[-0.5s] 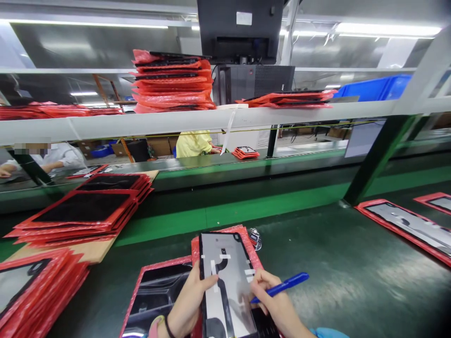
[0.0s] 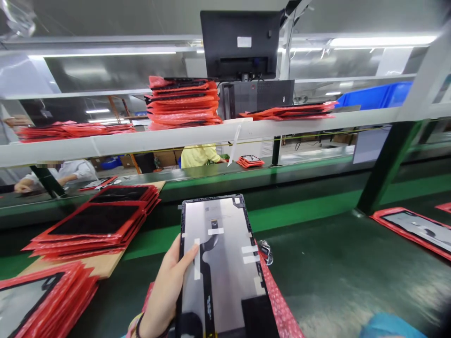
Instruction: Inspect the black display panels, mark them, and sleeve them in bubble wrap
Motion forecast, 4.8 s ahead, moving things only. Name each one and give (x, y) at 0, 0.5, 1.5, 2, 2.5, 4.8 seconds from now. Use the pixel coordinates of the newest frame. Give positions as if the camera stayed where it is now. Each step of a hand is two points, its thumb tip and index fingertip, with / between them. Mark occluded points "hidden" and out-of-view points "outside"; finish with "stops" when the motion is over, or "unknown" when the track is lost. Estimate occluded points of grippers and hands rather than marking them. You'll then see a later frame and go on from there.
blue pen: hidden hidden (271, 256) (268, 278) (273, 279) (284, 284)
black display panel: (222, 272) (189, 255) (211, 262) (211, 256) (220, 249) (191, 261)
left hand: (198, 240)/(195, 226) (155, 241)/(154, 224) (197, 275)/(211, 261) unknown

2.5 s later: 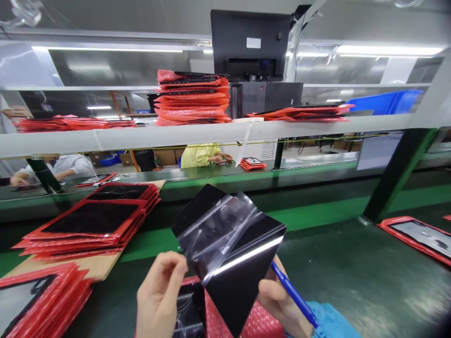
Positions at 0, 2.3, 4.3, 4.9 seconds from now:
blue pen: (294, 294) (306, 299) (318, 275) (293, 257)
black display panel: (229, 255) (198, 267) (238, 280) (237, 280)
left hand: (188, 258)/(187, 268) (146, 254)/(148, 262) (103, 24)/(149, 51) (125, 121)/(171, 130)
right hand: (260, 279)/(245, 235) (246, 274)/(239, 275) (287, 263)/(297, 268) (268, 247)/(275, 239)

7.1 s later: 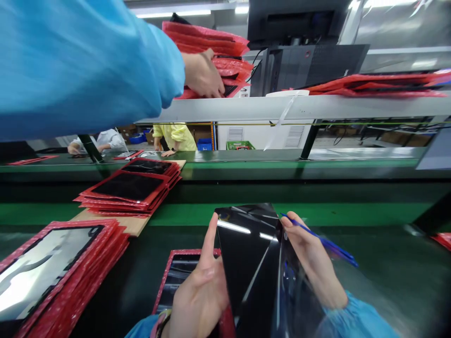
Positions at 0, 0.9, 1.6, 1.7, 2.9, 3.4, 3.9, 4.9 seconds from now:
blue pen: (321, 240) (326, 257) (318, 258) (336, 273) outside outside outside (343, 331)
black display panel: (254, 272) (272, 302) (262, 294) (264, 297) (224, 291) (209, 293) (192, 295) (192, 295)
red bubble wrap sleeve: (227, 319) (227, 319) (227, 319) (287, 308) (232, 289) (210, 289) (188, 289) (188, 289)
small metal tally counter: (297, 248) (297, 248) (301, 258) (311, 274) (311, 281) stops
left hand: (216, 262)/(218, 215) (245, 265)/(246, 257) (227, 268)/(223, 275) (233, 270)/(222, 283) (199, 270)/(193, 255) unknown
right hand: (286, 223)/(292, 217) (303, 239)/(302, 237) (296, 259)/(293, 245) (312, 276)/(304, 258) (330, 298)/(300, 275) (287, 319)/(305, 337) (287, 319)/(305, 337) (299, 313)/(298, 311)

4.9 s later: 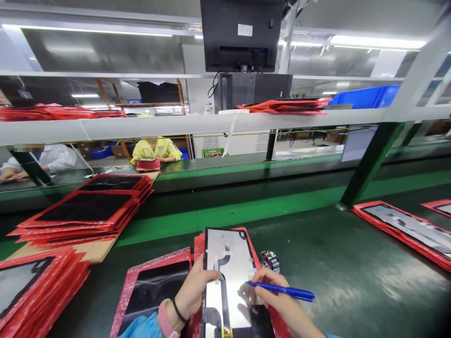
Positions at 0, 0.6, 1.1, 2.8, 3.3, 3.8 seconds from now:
blue pen: (283, 290) (282, 249) (256, 252) (260, 255) (264, 260) (243, 270)
black display panel: (231, 284) (207, 258) (190, 249) (211, 250) (210, 249) (178, 234)
left hand: (222, 276)/(220, 254) (194, 241)/(179, 218) (176, 239)/(160, 218) unknown
right hand: (253, 286)/(255, 286) (251, 233)/(245, 223) (221, 246)/(218, 237) (239, 265)/(222, 240) (243, 265)/(224, 238) (213, 303)/(204, 239)

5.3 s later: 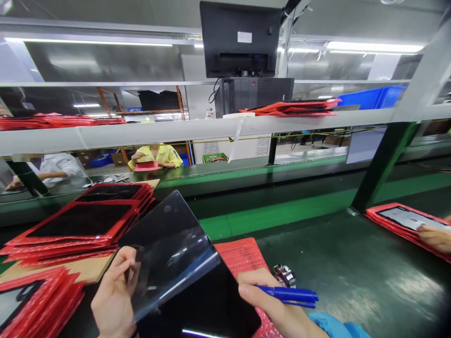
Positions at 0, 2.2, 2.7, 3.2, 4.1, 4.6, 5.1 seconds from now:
blue pen: (283, 294) (283, 262) (276, 259) (276, 253) (281, 241) (277, 243) (280, 247)
black display panel: (187, 277) (228, 289) (228, 289) (226, 287) (220, 292) (218, 292) (225, 289)
right hand: (239, 280)/(239, 298) (259, 251)/(267, 246) (254, 248)/(259, 240) (248, 242)/(254, 234) (260, 242)/(260, 232) (253, 239)/(257, 227) (250, 239)/(261, 222)

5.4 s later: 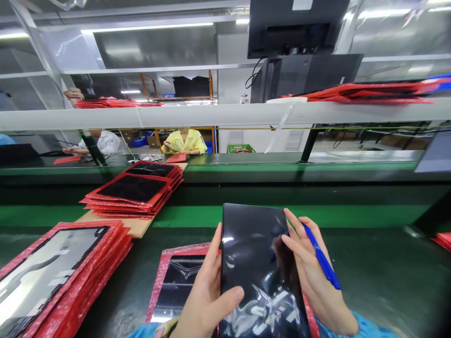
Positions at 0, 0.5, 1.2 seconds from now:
blue pen: (321, 256) (338, 273) (359, 314)
black display panel: (261, 274) (270, 295) (267, 295)
left hand: (239, 283)/(221, 226) (243, 262)/(237, 248) (228, 279)/(224, 263)
right hand: (285, 235)/(300, 223) (319, 259)/(319, 257) (319, 282)/(315, 275)

